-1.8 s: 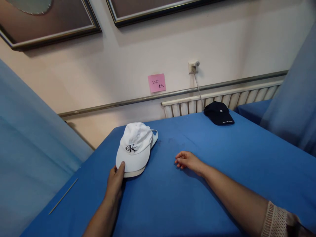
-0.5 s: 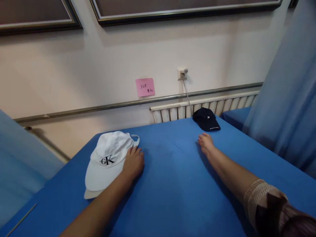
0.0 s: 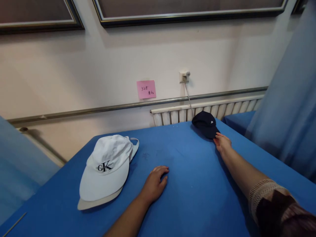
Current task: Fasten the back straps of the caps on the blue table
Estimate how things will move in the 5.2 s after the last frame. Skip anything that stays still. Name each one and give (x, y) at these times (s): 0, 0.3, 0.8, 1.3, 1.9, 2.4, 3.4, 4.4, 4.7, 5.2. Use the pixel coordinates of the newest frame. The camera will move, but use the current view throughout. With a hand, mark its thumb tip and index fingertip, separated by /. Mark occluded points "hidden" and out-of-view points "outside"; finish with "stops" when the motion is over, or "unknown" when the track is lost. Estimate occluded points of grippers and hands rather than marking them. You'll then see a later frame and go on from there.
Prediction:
navy baseball cap: (205, 124) (180, 150) (180, 166) (180, 165) (179, 167) (178, 166) (179, 168) (172, 171) (170, 167) (168, 156)
left hand: (167, 177)/(171, 172) (158, 165)/(160, 162) (160, 177)/(158, 171) (164, 181)/(165, 170) (158, 171)/(161, 173) (172, 194)/(173, 182) (166, 185)/(166, 184) (158, 176)/(156, 177) (144, 167)/(151, 164) (135, 165)/(142, 160)
right hand: (213, 135)/(215, 133) (206, 152)/(205, 148) (167, 188)/(160, 179) (170, 181)/(169, 178) (171, 186)/(168, 179) (168, 185)/(170, 183) (167, 187)/(167, 184) (175, 184)/(171, 174) (191, 154)/(192, 154) (193, 155)/(191, 154)

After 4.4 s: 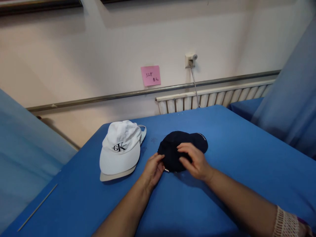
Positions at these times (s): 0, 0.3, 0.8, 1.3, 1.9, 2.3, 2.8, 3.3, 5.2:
navy baseball cap: (180, 148) (176, 147) (174, 138) (178, 132) (134, 112) (118, 140) (115, 142) (115, 147) (115, 147)
left hand: (166, 154)/(164, 155) (153, 147)/(159, 144) (144, 145)/(150, 141) (176, 151)/(173, 147) (128, 130)/(127, 129) (102, 159)/(101, 158) (94, 165)/(92, 164) (100, 179)/(96, 180) (144, 120)/(149, 135)
right hand: (183, 159)/(179, 150) (195, 136)/(197, 136) (197, 137)/(196, 137) (186, 145)/(188, 140) (181, 155)/(178, 153) (181, 156)/(179, 154) (181, 154)/(180, 153) (181, 153)/(180, 152) (198, 107)/(192, 124)

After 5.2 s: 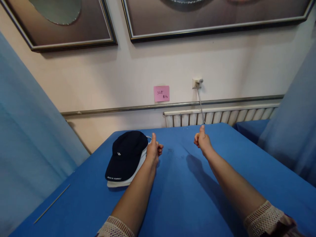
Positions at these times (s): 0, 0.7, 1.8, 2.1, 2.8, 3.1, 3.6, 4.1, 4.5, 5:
navy baseball cap: (126, 155) (126, 155) (137, 134) (176, 141) (177, 156) (175, 158) (178, 162) (177, 161) (175, 156) (174, 154)
left hand: (154, 133)/(156, 147) (159, 141)/(161, 152) (132, 119)/(131, 120) (169, 124)/(167, 125) (168, 146)/(171, 143) (159, 156)/(158, 153) (169, 163)/(169, 156) (167, 163)/(168, 155) (182, 175)/(187, 170) (174, 168)/(177, 165)
right hand: (202, 126)/(197, 141) (200, 131)/(195, 146) (182, 164)/(184, 165) (202, 147)/(198, 146) (193, 152)/(195, 149) (190, 159)/(193, 155) (190, 158)/(186, 161) (184, 170)/(182, 163) (185, 169)/(184, 165) (185, 166)/(184, 160)

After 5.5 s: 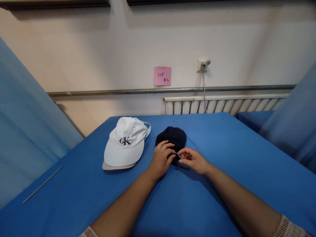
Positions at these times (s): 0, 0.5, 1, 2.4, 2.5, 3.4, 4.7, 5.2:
left hand: (174, 155)/(177, 155) (175, 157)/(178, 157) (175, 157)/(177, 157) (178, 156)/(176, 158) (178, 157)/(177, 158) (180, 158)/(178, 159) (174, 159)/(177, 158) (175, 158)/(175, 160)
right hand: (179, 161)/(179, 156) (179, 165)/(180, 159) (180, 164)/(180, 161) (184, 157)/(184, 154) (184, 157)/(184, 155) (181, 160)/(181, 158) (183, 158)/(182, 154) (182, 161)/(180, 158)

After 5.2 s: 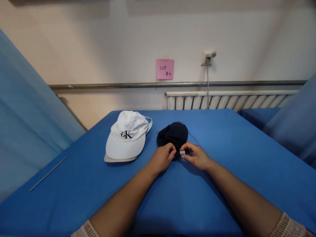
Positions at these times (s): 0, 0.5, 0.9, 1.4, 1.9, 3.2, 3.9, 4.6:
left hand: (175, 152)/(176, 154) (181, 157)/(180, 152) (176, 152)/(175, 152) (176, 153)/(176, 153) (175, 149)/(175, 149) (178, 147)/(173, 148) (181, 150)/(177, 151) (181, 152)/(179, 152)
right hand: (183, 156)/(181, 152) (181, 157)/(177, 152) (188, 142)/(186, 141) (184, 148)/(185, 149) (185, 146)/(187, 151) (180, 147)/(182, 150) (183, 142)/(181, 151) (182, 149)/(180, 152)

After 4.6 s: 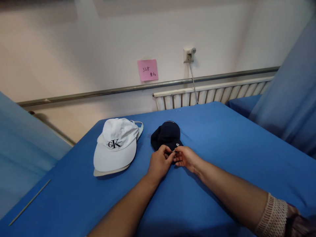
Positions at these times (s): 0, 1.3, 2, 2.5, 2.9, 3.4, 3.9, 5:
left hand: (174, 154)/(171, 154) (171, 148)/(164, 151) (162, 146)/(160, 148) (169, 159)/(168, 147) (164, 165)/(165, 160) (165, 154)/(164, 155) unknown
right hand: (174, 150)/(173, 153) (169, 148)/(173, 153) (175, 144)/(177, 147) (174, 144)/(175, 147) (171, 150)/(173, 152) (171, 152)/(170, 150) (170, 154)/(170, 155) (172, 152)/(169, 150)

